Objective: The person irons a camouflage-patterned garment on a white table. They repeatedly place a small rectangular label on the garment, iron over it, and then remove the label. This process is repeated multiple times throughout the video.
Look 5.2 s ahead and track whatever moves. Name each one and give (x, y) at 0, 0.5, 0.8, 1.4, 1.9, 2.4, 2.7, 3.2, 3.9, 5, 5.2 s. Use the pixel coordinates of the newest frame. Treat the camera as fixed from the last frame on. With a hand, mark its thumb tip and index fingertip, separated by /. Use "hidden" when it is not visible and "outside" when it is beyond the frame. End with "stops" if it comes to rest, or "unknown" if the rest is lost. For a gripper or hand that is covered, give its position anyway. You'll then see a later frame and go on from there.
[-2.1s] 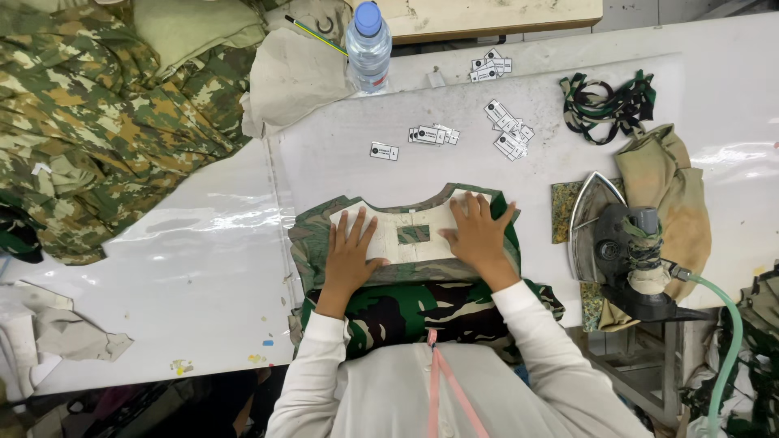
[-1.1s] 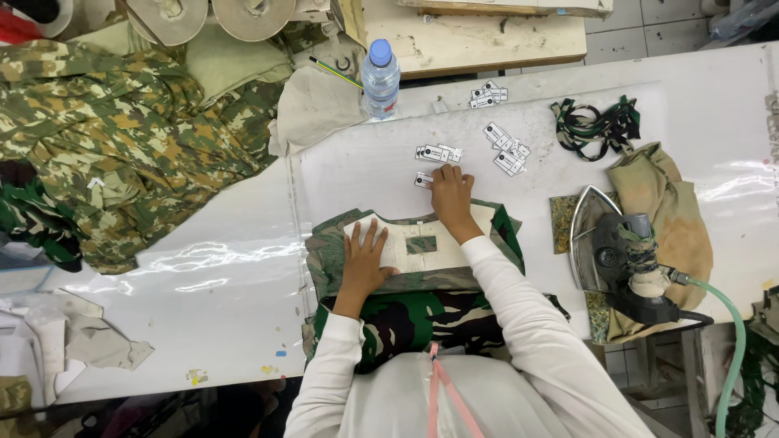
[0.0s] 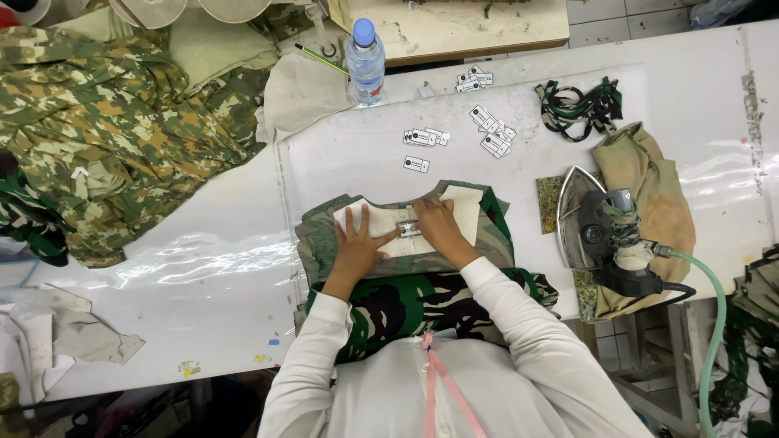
cream neckline template with window: (409, 230) (412, 232) (411, 231) (405, 233) (390, 231) (360, 213) (336, 168) (334, 177) (334, 177) (330, 166) (352, 171)
steam iron with green hose: (606, 234) (606, 234) (603, 234) (448, 235) (426, 229) (560, 226) (608, 233) stops
camouflage shirt panel: (424, 304) (424, 304) (424, 304) (424, 304) (424, 304) (424, 304) (424, 304) (417, 303) (415, 242) (397, 233) (400, 233)
left hand: (387, 257)/(399, 228) (388, 258)/(399, 229) (387, 254)/(399, 226) (385, 258)/(396, 230) (357, 230)/(338, 215) (309, 226)/(275, 211) (290, 207)/(261, 212) (396, 354)/(392, 331) (324, 227)/(323, 225) (320, 219)/(310, 224) (331, 206)/(314, 196)
right hand: (417, 225)/(419, 215) (511, 200)/(539, 177) (604, 215)/(625, 196) (417, 243)/(433, 210) (389, 211)/(411, 201) (555, 197)/(581, 196) (558, 221)/(590, 200) (487, 321)/(483, 322) (498, 218)/(493, 209) (374, 151)/(376, 105) (422, 200)/(406, 172)

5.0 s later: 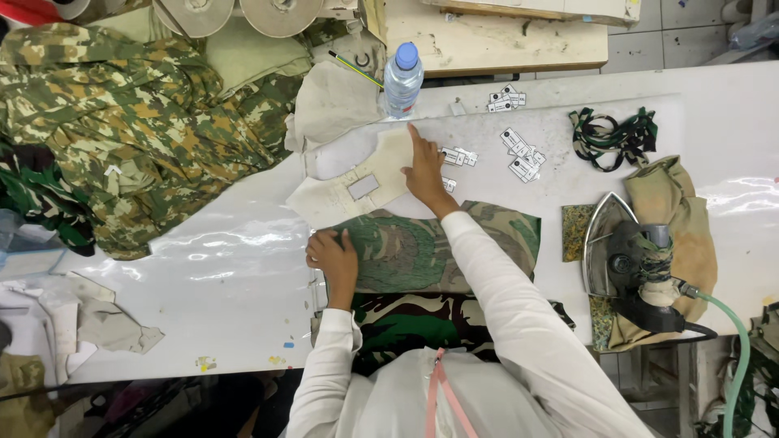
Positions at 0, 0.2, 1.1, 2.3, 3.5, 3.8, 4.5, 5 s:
cream neckline template with window: (362, 186) (389, 202) (438, 240) (428, 238) stops
camouflage shirt panel: (420, 252) (425, 254) (429, 275) stops
left hand: (346, 233)/(335, 237) (358, 222)/(341, 211) (410, 259)/(408, 231) (414, 262)/(403, 226) (409, 266)/(403, 227) stops
right hand: (404, 169)/(411, 126) (455, 233)/(439, 200) (466, 244)/(473, 219) (461, 237)/(468, 213) (458, 239)/(475, 215) (459, 239)/(475, 216) (461, 240)/(468, 216) (461, 241)/(469, 218)

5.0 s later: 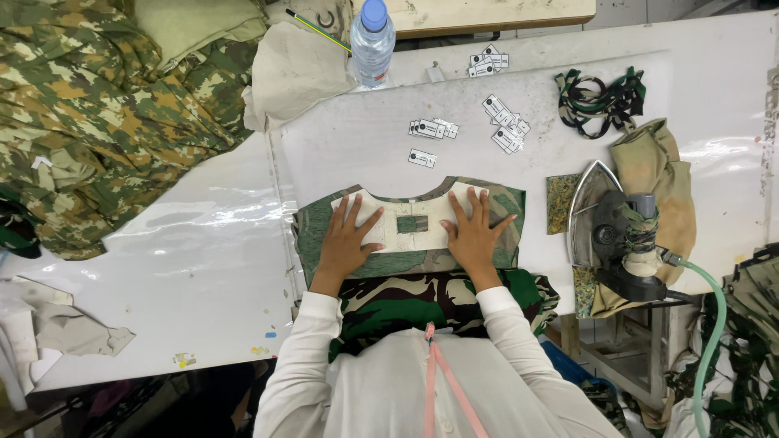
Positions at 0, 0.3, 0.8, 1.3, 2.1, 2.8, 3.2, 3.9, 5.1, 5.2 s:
small white label: (422, 158) (422, 158) (422, 158) (418, 162) (419, 189) (422, 166) (423, 165) (429, 154) (410, 230) (410, 230)
left hand: (385, 247)/(382, 210) (385, 247)/(383, 211) (385, 248)/(383, 211) (385, 247)/(381, 210) (383, 247)/(393, 217) (381, 249)/(391, 219) (382, 249)/(393, 219) (382, 249)/(393, 219) (384, 250)/(396, 226) (384, 250)/(397, 226)
right hand: (443, 221)/(450, 196) (442, 221)/(450, 195) (442, 221)/(450, 195) (420, 165)/(423, 162) (430, 189)/(427, 189) (430, 163)/(429, 165) (431, 161)/(431, 159) (433, 161)/(433, 157) (417, 240)/(415, 233) (419, 242)/(417, 236)

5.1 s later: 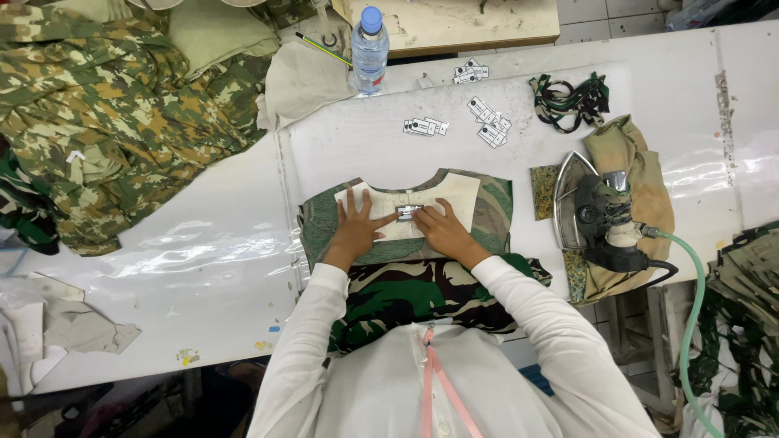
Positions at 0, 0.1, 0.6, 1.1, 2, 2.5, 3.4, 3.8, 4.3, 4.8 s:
cream neckline template with window: (409, 214) (409, 214) (409, 214) (411, 214) (403, 213) (352, 150) stops
steam iron with green hose: (600, 215) (600, 215) (600, 215) (600, 216) (432, 214) (458, 214) (594, 209) stops
left hand: (385, 235)/(396, 214) (385, 235)/(397, 214) (386, 235)/(398, 213) (380, 232)/(399, 212) (385, 229)/(378, 194) (365, 232)/(320, 210) (382, 335)/(385, 319) (383, 332)/(390, 325) (383, 329)/(386, 329) (365, 287)/(374, 289)
right hand: (416, 223)/(414, 218) (418, 225)/(416, 219) (428, 225)/(419, 220) (600, 194)/(615, 187) (403, 203)/(418, 189) (441, 198)/(457, 185) (483, 288)/(484, 292) (467, 342)/(466, 325) (461, 327)/(462, 317) (507, 274)/(492, 265)

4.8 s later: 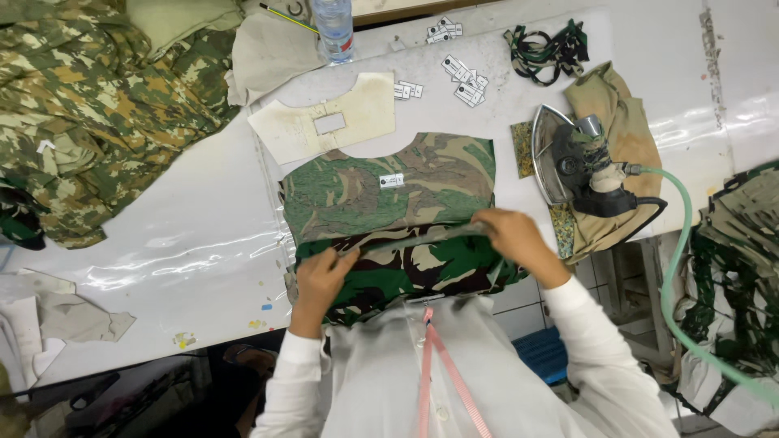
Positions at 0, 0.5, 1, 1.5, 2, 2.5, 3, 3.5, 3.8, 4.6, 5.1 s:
cream neckline template with window: (329, 123) (329, 123) (329, 123) (329, 123) (329, 123) (327, 121) (358, 147) (391, 189) (393, 177) (399, 176) (400, 177)
camouflage shirt panel: (402, 246) (392, 183) (388, 182) (389, 184) (389, 186) (387, 182) (392, 197) (391, 217) (391, 210) (398, 211) (398, 211)
left hand: (344, 253)/(353, 255) (400, 183)/(408, 159) (340, 202)/(306, 175) (300, 186)/(294, 192) (307, 186)/(289, 190) (347, 177)/(346, 152) (413, 218)/(403, 212) (420, 220)/(406, 228) (417, 205)/(410, 225) (383, 194)/(369, 160) (385, 197)/(368, 161)
right hand: (487, 230)/(473, 223) (436, 147)/(429, 135) (399, 185)/(387, 168) (371, 209)/(373, 204) (347, 163)/(351, 154) (367, 104)/(361, 59) (420, 107)/(416, 97) (438, 152)/(436, 141) (440, 143)/(439, 131) (422, 154)/(429, 130) (422, 156)/(428, 132)

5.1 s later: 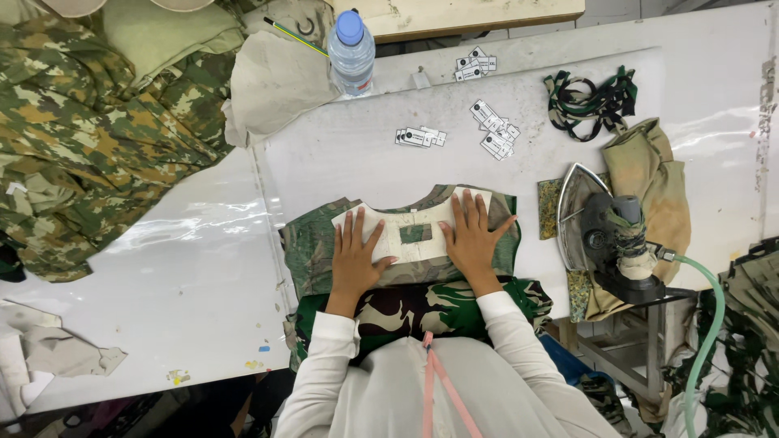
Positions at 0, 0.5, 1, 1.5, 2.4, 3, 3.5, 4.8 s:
small white label: hidden hidden hidden hidden hidden hidden (384, 153) (417, 241)
small pile of white labels: (420, 137) (420, 137) (420, 137) (420, 137) (420, 137) (378, 155) (372, 154) (377, 163)
left hand: (398, 260)/(383, 220) (396, 261)/(381, 220) (393, 260)/(380, 219) (394, 260)/(382, 220) (396, 261)/(382, 222) (393, 260)/(383, 222) (394, 261)/(383, 223) (396, 268)/(404, 243)
right hand: (442, 220)/(451, 196) (441, 221)/(449, 197) (443, 218)/(449, 196) (442, 220)/(451, 196) (443, 222)/(452, 198) (380, 166)/(381, 134) (377, 152)/(377, 145) (611, 224)/(640, 205)

